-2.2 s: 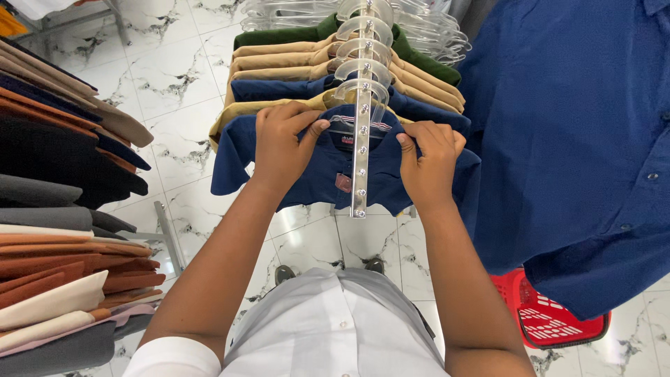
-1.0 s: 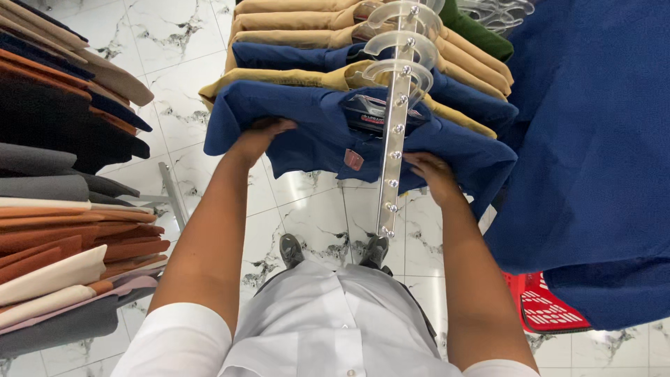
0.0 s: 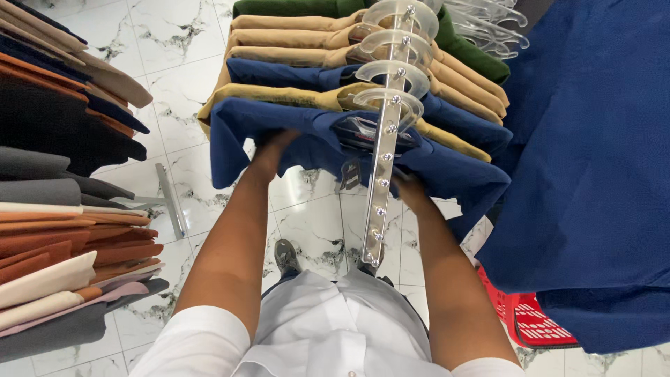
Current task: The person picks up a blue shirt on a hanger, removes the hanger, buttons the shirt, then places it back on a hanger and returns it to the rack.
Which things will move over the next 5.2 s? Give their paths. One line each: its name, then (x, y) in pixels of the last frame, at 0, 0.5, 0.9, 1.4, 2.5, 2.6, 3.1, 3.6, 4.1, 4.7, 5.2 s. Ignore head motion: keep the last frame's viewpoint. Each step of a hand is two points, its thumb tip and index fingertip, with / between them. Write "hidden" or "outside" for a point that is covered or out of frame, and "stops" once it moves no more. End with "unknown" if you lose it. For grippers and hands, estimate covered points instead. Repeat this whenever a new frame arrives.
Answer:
blue short-sleeved shirt on hanger: (354, 150) (352, 148) (354, 145) (349, 142) (335, 154) (335, 154) (345, 167) stops
left hand: (303, 127)/(290, 123) (313, 166)/(325, 160) (254, 146)/(261, 154) (229, 164)/(217, 175) (270, 51)/(269, 7) (268, 52)/(267, 7) outside (417, 6)/outside (419, 24)/outside (430, 20)/outside (430, 16)/outside
right hand: (390, 173)/(393, 180) (398, 196)/(391, 184) (416, 190)/(412, 187) (409, 219)/(414, 219) (419, 200)/(461, 163) (416, 202)/(459, 165) (479, 295)/(451, 287) outside (504, 39)/(498, 27) (458, 20)/(455, 39) (451, 31)/(448, 38)

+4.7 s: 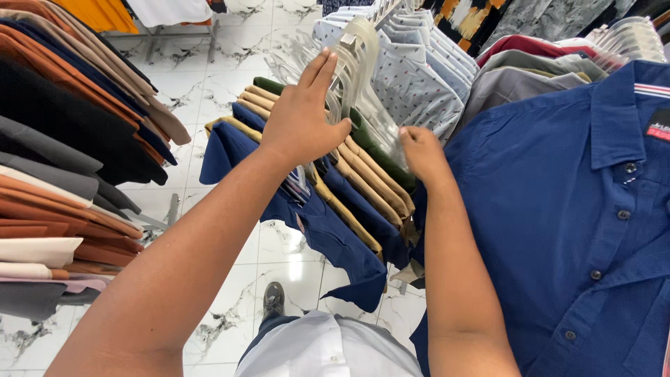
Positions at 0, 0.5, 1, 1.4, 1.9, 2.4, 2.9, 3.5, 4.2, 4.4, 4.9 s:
clear plastic hanger: hidden (374, 101) (379, 92) (381, 88) (403, 83) (445, 135) (469, 245) outside (226, 339) (219, 343) (227, 327)
left hand: (350, 120)/(335, 56) (349, 118)/(336, 57) (350, 119)/(335, 59) (350, 118)/(335, 58) (350, 117)/(335, 58) (345, 111)/(323, 69) (335, 93)/(324, 67) (200, 343)/(216, 330) (174, 293)/(173, 278) (166, 295)/(165, 281) (173, 276)/(173, 262)
right hand: (402, 129)/(401, 142) (396, 136)/(397, 140) (410, 130)/(410, 135) (413, 128)/(411, 135) (445, 129)/(447, 126) (494, 189)/(488, 186) (520, 327)/(519, 318) outside (329, 354)/(330, 345) (326, 357)/(326, 348) (331, 340)/(331, 333)

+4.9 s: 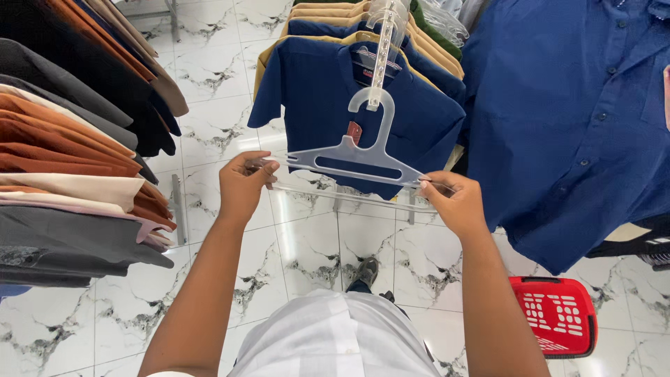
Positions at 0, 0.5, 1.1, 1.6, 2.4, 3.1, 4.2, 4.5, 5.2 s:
clear plastic hanger: (354, 169) (356, 166) (352, 139) stops
blue collared button-up shirt: (581, 115) (581, 115) (581, 115) (581, 115) (558, 104) (581, 84) (570, 309) (435, 293) (210, 288)
left hand: (277, 162)/(270, 155) (277, 166)/(268, 154) (325, 208)/(322, 205) (564, 114)/(569, 116) outside (624, 45)/(630, 39) outside/(554, 346) (397, 358)/(369, 331) (93, 338)/(85, 333)
right hand: (422, 182)/(421, 177) (425, 181)/(425, 180) (454, 256)/(447, 248) (638, 136)/(630, 126) (668, 10)/outside outside outside outside/(455, 335) (272, 211)/(265, 206)

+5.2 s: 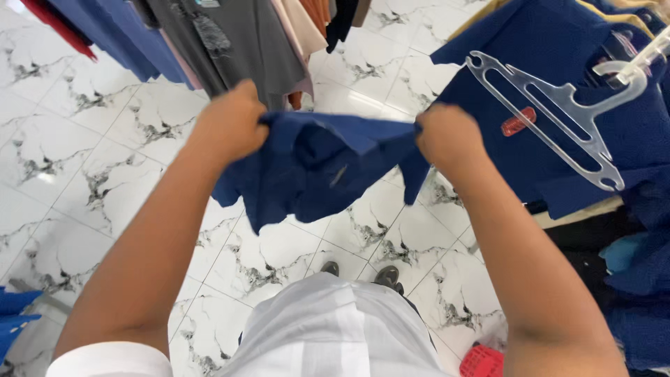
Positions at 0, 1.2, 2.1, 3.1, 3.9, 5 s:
clear plastic hanger: (550, 117) (550, 117) (550, 117) (556, 121) (552, 163) (537, 177)
blue collared button-up shirt: (325, 162) (347, 146) (427, 248) (482, 162) (465, 147) (510, 161)
left hand: (261, 125)/(257, 118) (279, 198)/(279, 187) (392, 213)/(392, 192) (461, 127)/(475, 107) (465, 92)/(464, 74) (532, 158)/(525, 129)
right hand: (431, 131)/(427, 124) (417, 186)/(415, 177) (491, 273)/(470, 265) (583, 175)/(605, 149) (602, 226)/(589, 218) (565, 217)/(552, 209)

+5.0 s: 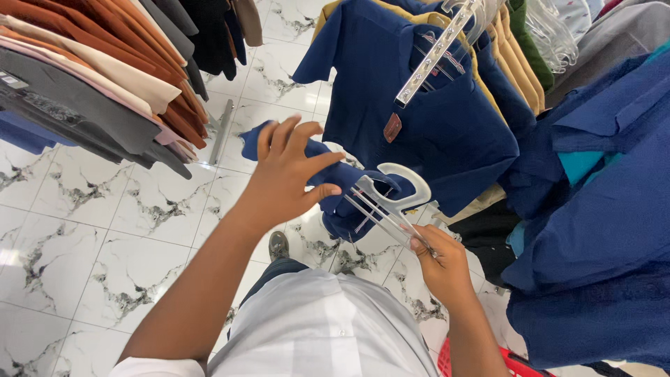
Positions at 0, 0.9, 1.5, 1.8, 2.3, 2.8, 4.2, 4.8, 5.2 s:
clear plastic hanger: (368, 201) (393, 186) (354, 185) (357, 170) (355, 157) (358, 188) (377, 157) (386, 137) (388, 127)
blue collared button-up shirt: (330, 194) (322, 204) (371, 208) (371, 209) (351, 194) (351, 203) (372, 197) (378, 172) (375, 162)
left hand: (345, 189)/(337, 157) (322, 165)/(305, 160) (295, 173)/(288, 177) (297, 164)/(287, 164) (306, 162)/(295, 165) (303, 189)/(299, 176) (312, 157)/(298, 151) (331, 130)/(326, 123) (301, 96)/(309, 86)
right hand: (413, 233)/(401, 226) (398, 211)/(404, 195) (483, 198)/(480, 190) (479, 202)/(474, 197) (375, 234)/(364, 226) (415, 209)/(402, 195) (435, 195)/(452, 195) (437, 184)/(454, 183) (457, 209)/(464, 209)

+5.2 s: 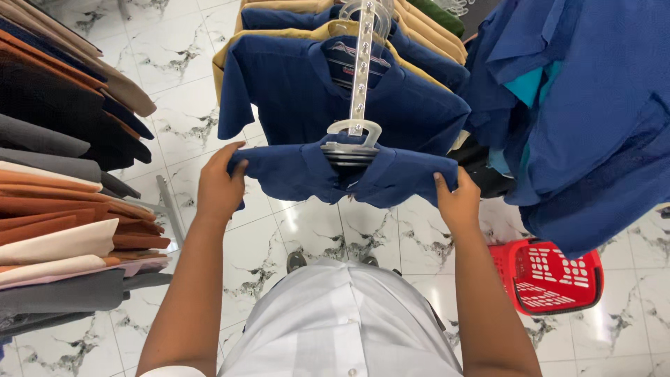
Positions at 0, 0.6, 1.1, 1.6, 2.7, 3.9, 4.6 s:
blue collared button-up shirt: (345, 176) (339, 179) (351, 185) (353, 189) (339, 179) stops
left hand: (243, 161)/(245, 147) (316, 164)/(291, 168) (323, 167)/(321, 173) (318, 179)/(317, 189) (263, 146)/(263, 135) (307, 208)/(291, 206) (323, 208)/(325, 194)
right hand: (439, 175)/(444, 171) (360, 180)/(384, 183) (377, 168)/(378, 174) (375, 182)/(375, 188) (409, 171)/(415, 167) (369, 232)/(367, 235) (338, 200)/(341, 202)

